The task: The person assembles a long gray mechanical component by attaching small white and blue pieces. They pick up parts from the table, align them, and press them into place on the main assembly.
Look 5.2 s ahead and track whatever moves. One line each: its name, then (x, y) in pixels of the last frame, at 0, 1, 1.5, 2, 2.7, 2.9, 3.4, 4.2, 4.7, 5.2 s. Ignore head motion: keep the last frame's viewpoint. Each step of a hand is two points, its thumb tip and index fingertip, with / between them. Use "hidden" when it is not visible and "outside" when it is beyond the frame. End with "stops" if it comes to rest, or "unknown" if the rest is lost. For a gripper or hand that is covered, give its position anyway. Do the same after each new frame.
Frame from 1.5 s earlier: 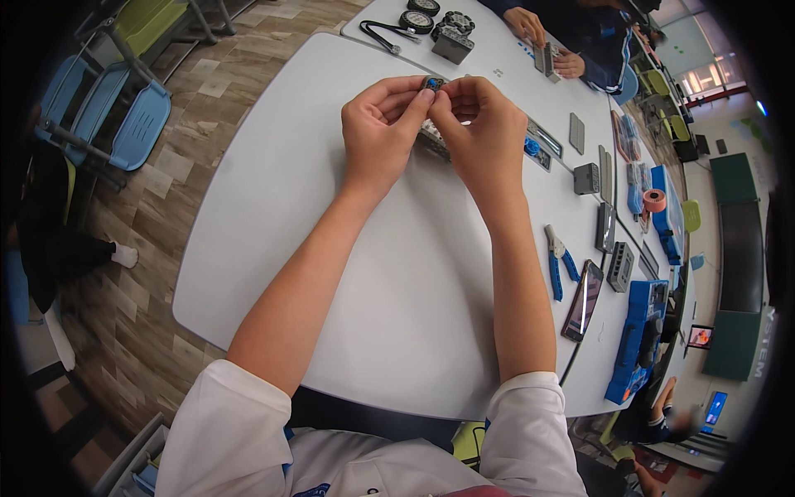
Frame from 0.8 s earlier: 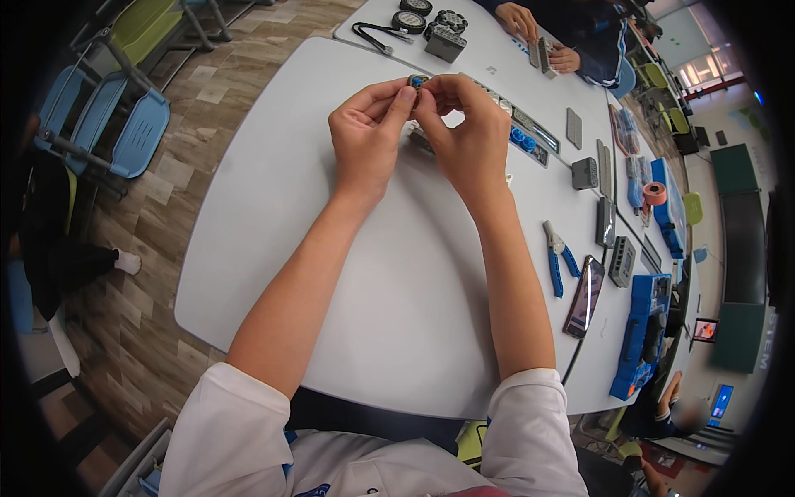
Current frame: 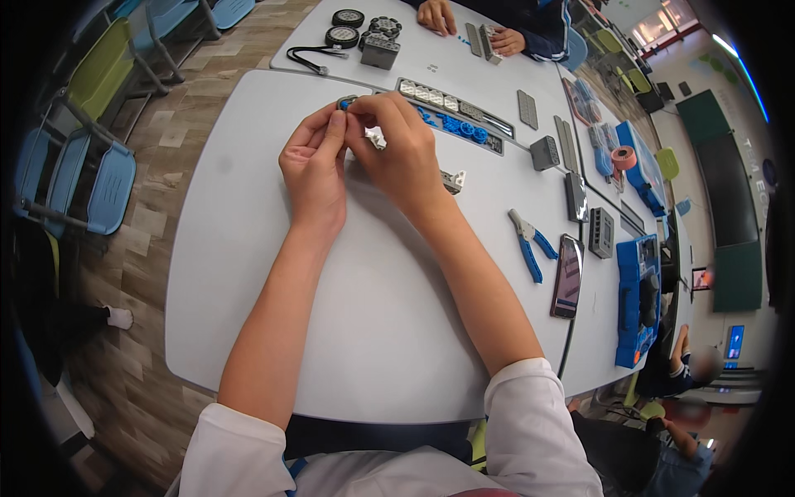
long gray perforated beam assembly: (445, 180) (445, 180) (421, 172) (400, 165) (450, 169) (453, 168) (462, 171) (470, 185) (436, 152) (441, 128)
small gray plate with blue pins: (347, 103) (330, 107) (336, 103) (444, 170) (459, 191) (461, 190) (444, 191) (448, 199) (394, 148) (387, 134)
left hand: (338, 113)/(340, 103) (317, 118)/(324, 110) (322, 110)/(331, 99) (363, 161)/(375, 124) (429, 174)/(439, 149) (435, 193)/(440, 153) (451, 212)/(452, 166) (449, 212)/(460, 169) (405, 159)/(405, 131) (404, 138)/(401, 119)
right hand: (347, 120)/(355, 106) (337, 127)/(347, 114) (345, 118)/(354, 82) (440, 177)/(451, 172) (476, 193)/(463, 188) (467, 197)/(459, 186) (454, 200)/(451, 184) (457, 206)/(457, 199) (502, 207)/(501, 200) (457, 205)/(458, 198)

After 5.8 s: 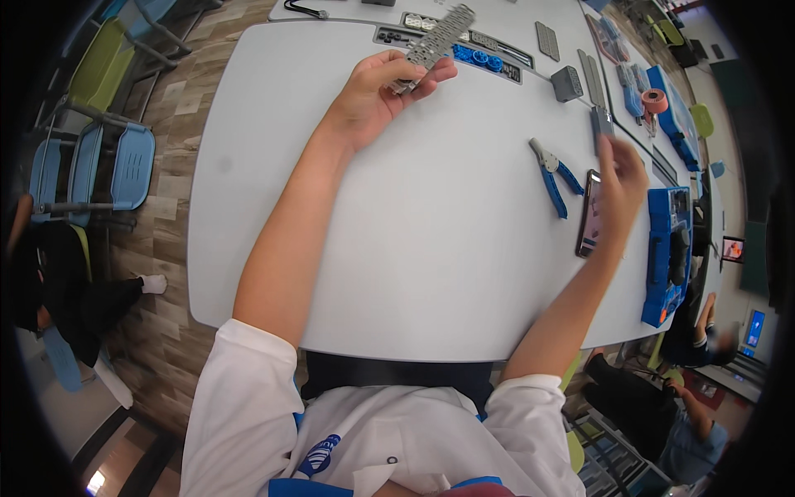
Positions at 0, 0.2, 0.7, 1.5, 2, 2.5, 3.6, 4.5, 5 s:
long gray perforated beam assembly: (434, 45) (418, 38) (417, 49) (419, 53) (420, 55) (416, 68) (411, 72) stops
small gray plate with blue pins: (405, 83) (409, 91) (402, 94) (398, 100) (396, 100) (390, 105) stops
left hand: (420, 69)/(426, 55) (423, 74)/(427, 43) (397, 36)/(437, 42) (410, 41)/(431, 51) (417, 46)/(441, 48) (423, 52)/(449, 52) (423, 51)/(441, 53) stops
right hand: (603, 141)/(602, 140) (503, 40)/(514, 38) (478, 31)/(492, 29) (460, 137)/(459, 126) (638, 209)/(620, 213) (637, 207)/(611, 209) (621, 204)/(609, 199) (609, 211)/(611, 201) (620, 215)/(616, 204)

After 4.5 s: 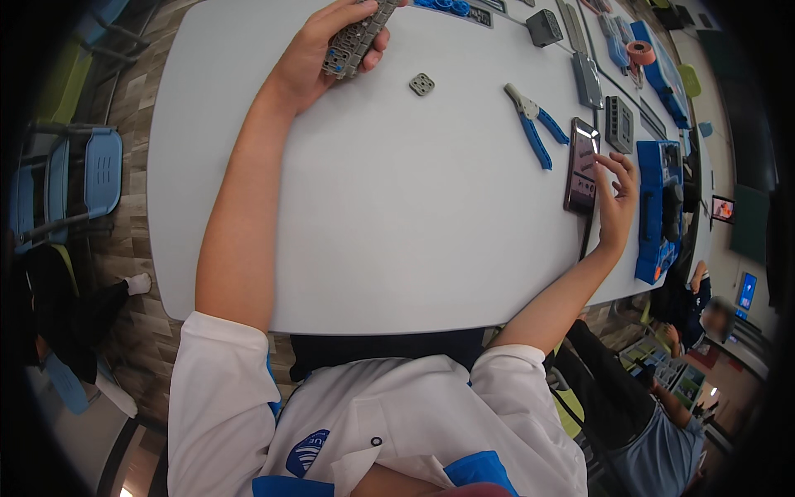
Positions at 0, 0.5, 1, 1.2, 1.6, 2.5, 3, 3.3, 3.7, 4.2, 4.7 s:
long gray perforated beam assembly: (360, 27) (360, 29) (361, 28) (362, 28) (364, 23) (377, 10) stops
small gray plate with blue pins: (337, 61) (336, 61) (338, 62) (338, 63) (336, 64) (352, 61) stops
right hand: (597, 167)/(599, 157) (609, 171)/(604, 159) (603, 175)/(595, 162) (604, 173)/(598, 160) (495, 199)/(511, 156) (503, 8)/(500, 5) (504, 10)/(503, 8) (519, 9)/(509, 5) (507, 5)/(500, 1) (513, 4)/(512, 1) (512, 12)/(510, 11)

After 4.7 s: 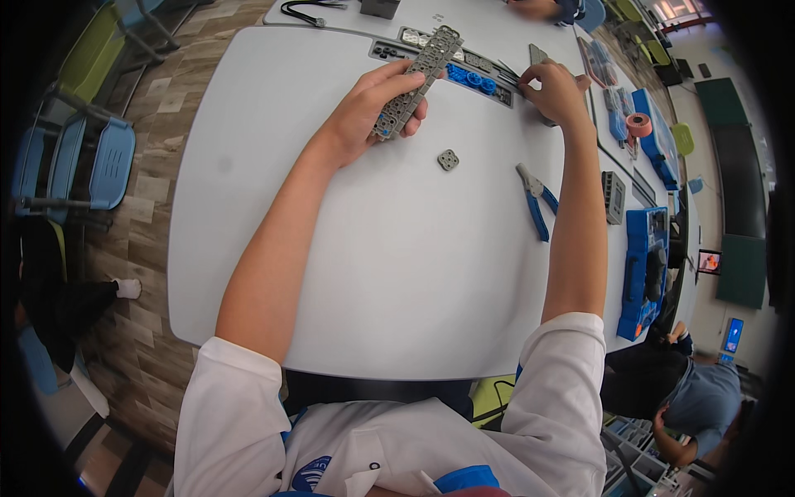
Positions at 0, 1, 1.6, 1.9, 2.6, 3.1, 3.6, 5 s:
thin metal shaft: hidden hidden (513, 65) (519, 83) (535, 136) (529, 140) (529, 140) hidden
right hand: (528, 88)/(526, 86) (530, 72)/(530, 72) (526, 72)/(522, 71) (591, 57)/(589, 61) (544, 135)/(544, 133) (526, 79)/(517, 71) (531, 81)/(520, 75) (649, 227)/(648, 222)

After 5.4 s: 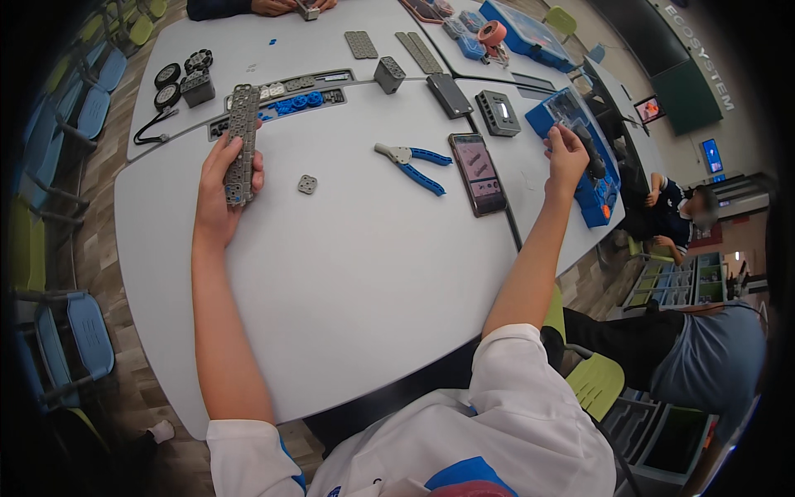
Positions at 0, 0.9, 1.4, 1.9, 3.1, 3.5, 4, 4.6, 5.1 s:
long gray perforated beam assembly: (240, 144) (243, 145) (247, 147) (247, 147) (266, 133) (271, 127) (265, 132) (225, 171) (223, 173)
small gray square plate: (307, 185) (307, 185) (307, 185) (307, 185) (307, 185) (307, 185) (322, 173) stops
left hand: (239, 136)/(260, 120) (240, 138)/(262, 124) (243, 143)/(263, 130) (244, 142)/(263, 128) (275, 153)/(257, 124) (258, 138)/(265, 129) (245, 140)/(263, 134) (213, 170)/(212, 170) (210, 168)/(207, 163)
right hand: (553, 127)/(554, 124) (485, 43)/(488, 41) (453, 31)/(459, 25) (442, 5)/(445, 8) (338, 173)/(337, 166) (322, 184)/(320, 169) (324, 177)/(319, 162) (259, 109)/(269, 105) (333, 137)/(338, 139)

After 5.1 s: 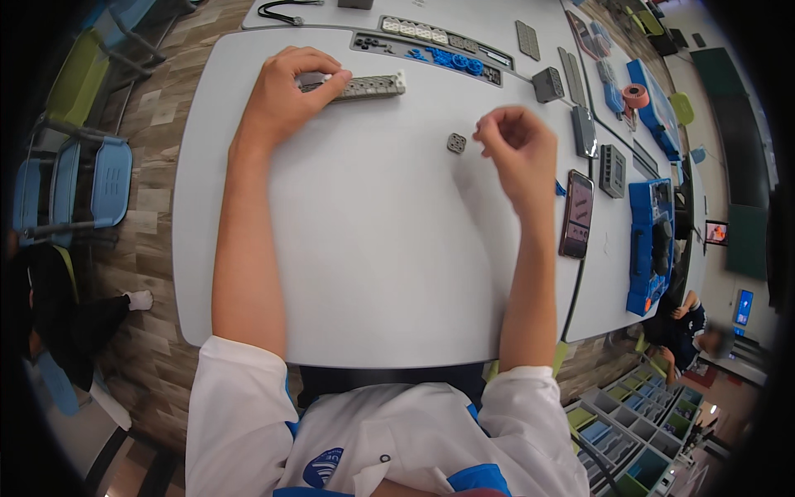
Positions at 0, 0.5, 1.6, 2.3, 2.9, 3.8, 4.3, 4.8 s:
left hand: (340, 75)/(338, 68) (456, 148)/(459, 132) (451, 146)/(459, 130) (451, 144)/(457, 128) (451, 146)/(458, 129) (453, 149)/(451, 135) stops
right hand: (482, 114)/(483, 118) (468, 140)/(470, 135) (462, 141)/(465, 141) (462, 136)/(465, 139) (462, 139)/(464, 139) (466, 137)/(470, 137) stops

